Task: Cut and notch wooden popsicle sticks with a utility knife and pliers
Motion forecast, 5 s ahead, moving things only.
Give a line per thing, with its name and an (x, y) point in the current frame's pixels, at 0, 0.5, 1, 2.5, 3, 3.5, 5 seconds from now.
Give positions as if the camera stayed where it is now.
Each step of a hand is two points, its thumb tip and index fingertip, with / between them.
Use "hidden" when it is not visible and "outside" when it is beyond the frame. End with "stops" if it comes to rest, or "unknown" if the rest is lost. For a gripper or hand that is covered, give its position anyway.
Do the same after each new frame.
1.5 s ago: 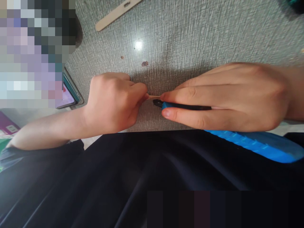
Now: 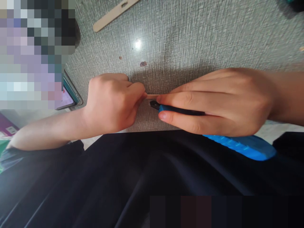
blue utility knife: (208, 125) (208, 125) (210, 125) (219, 133) (227, 128) (238, 122) (229, 127)
wooden popsicle stick: (149, 97) (148, 97) (149, 97) (149, 98) (149, 92) (149, 76) (149, 99)
left hand: (139, 94)/(129, 105) (139, 94)/(129, 106) (138, 93)/(131, 104) (137, 95)/(126, 109) (138, 92)/(128, 102) (146, 91)/(146, 100) (137, 97)/(135, 103)
right hand: (178, 121)/(159, 117) (178, 121)/(159, 113) (180, 120)/(161, 114) (194, 123)/(164, 117) unknown

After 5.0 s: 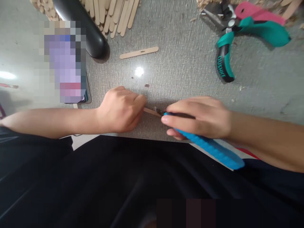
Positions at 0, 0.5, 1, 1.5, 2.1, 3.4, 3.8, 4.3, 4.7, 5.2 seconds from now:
blue utility knife: (199, 136) (186, 136) (185, 135) (186, 135) (189, 137) (192, 138) (186, 137) stops
right hand: (168, 132)/(161, 130) (165, 125)/(152, 126) (162, 123)/(152, 124) (161, 122)/(152, 123) (160, 124)/(154, 124) (169, 128)/(155, 129) (160, 125)/(145, 125) (158, 124)/(146, 124) (158, 124)/(147, 124) (158, 123)/(148, 126)

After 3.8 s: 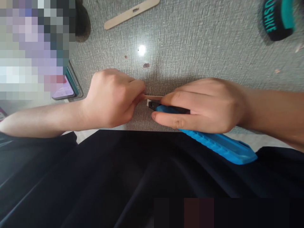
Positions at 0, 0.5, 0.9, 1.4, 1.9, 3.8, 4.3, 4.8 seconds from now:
blue utility knife: (199, 129) (198, 128) (198, 128) (198, 128) (198, 128) (259, 120) hidden (226, 77)
wooden popsicle stick: (149, 98) (149, 98) (149, 98) (149, 98) (149, 97) (152, 89) (153, 59) (152, 75)
left hand: (138, 95)/(132, 99) (139, 94)/(132, 99) (138, 95)/(131, 98) (139, 94)/(130, 100) (138, 94)/(129, 99) (137, 90)/(132, 96) (143, 82)/(139, 95) (147, 99)/(148, 102)
right hand: (164, 115)/(147, 117) (162, 114)/(148, 116) (161, 114)/(148, 116) (162, 113)/(150, 117) (161, 115)/(150, 117) (180, 114)/(172, 94) (196, 77)/(195, 17) (161, 78)/(161, 46)

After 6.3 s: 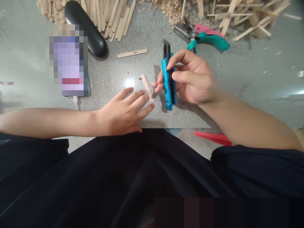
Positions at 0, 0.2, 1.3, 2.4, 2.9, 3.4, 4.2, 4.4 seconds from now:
blue utility knife: (168, 76) (173, 74) hidden (178, 95) (187, 95) (183, 94) (205, 91) (196, 92)
wooden popsicle stick: (147, 88) (147, 88) (147, 88) (147, 88) (147, 88) (146, 79) (178, 55) (174, 63)
left hand: (137, 126)/(154, 108) (135, 128)/(154, 103) (139, 122)/(155, 94) (144, 121)/(153, 92) (144, 121)/(148, 97) (138, 108)/(141, 96) (176, 64)/(173, 79) (176, 68)/(170, 84)

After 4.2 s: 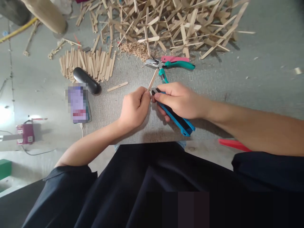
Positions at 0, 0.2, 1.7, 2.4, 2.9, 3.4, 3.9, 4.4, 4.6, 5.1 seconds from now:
blue utility knife: (172, 112) (168, 112) (167, 109) (166, 110) (167, 111) (166, 109) (169, 110) (171, 114) (174, 118) (174, 118)
wooden popsicle stick: (151, 85) (150, 90) (154, 91) (157, 93) (158, 96) (155, 91) (154, 91) (154, 94) (154, 96) (153, 98)
left hand: (148, 93)/(148, 104) (149, 96)/(148, 107) (153, 93)/(150, 108) (151, 98)/(153, 106) (156, 101)/(151, 109) (156, 95)/(154, 105) (155, 97)/(154, 105) (154, 98)/(154, 105) (154, 101)/(154, 107) (154, 102)/(152, 109)
right hand: (148, 99)/(156, 102) (148, 102)/(155, 107) (152, 102)/(158, 109) (153, 103)/(160, 111) (153, 107)/(163, 113) (154, 101)/(161, 109) (154, 101)/(161, 107) (153, 103)/(160, 110) (153, 104)/(162, 113) (149, 106)/(165, 113)

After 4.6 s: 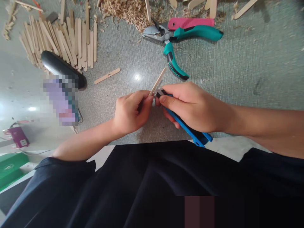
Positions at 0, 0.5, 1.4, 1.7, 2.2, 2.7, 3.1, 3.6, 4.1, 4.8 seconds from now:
blue utility knife: (182, 117) (182, 119) (181, 111) (179, 111) (178, 108) (175, 109) (175, 109) (175, 109) stops
left hand: (155, 96)/(155, 103) (155, 98)/(153, 106) (161, 98)/(155, 106) (158, 95)/(155, 103) (159, 97)/(155, 102) (159, 95)/(156, 103) (160, 98)/(154, 104) (161, 97)/(155, 104) (162, 98)/(153, 105) (160, 96)/(155, 104)
right hand: (153, 99)/(165, 110) (149, 101)/(170, 113) (148, 98)/(159, 106) (148, 101)/(158, 108) (153, 89)/(158, 99) (153, 96)/(162, 108) (152, 97)/(162, 106) (150, 95)/(160, 105) (152, 97)/(164, 109) (147, 94)/(167, 107)

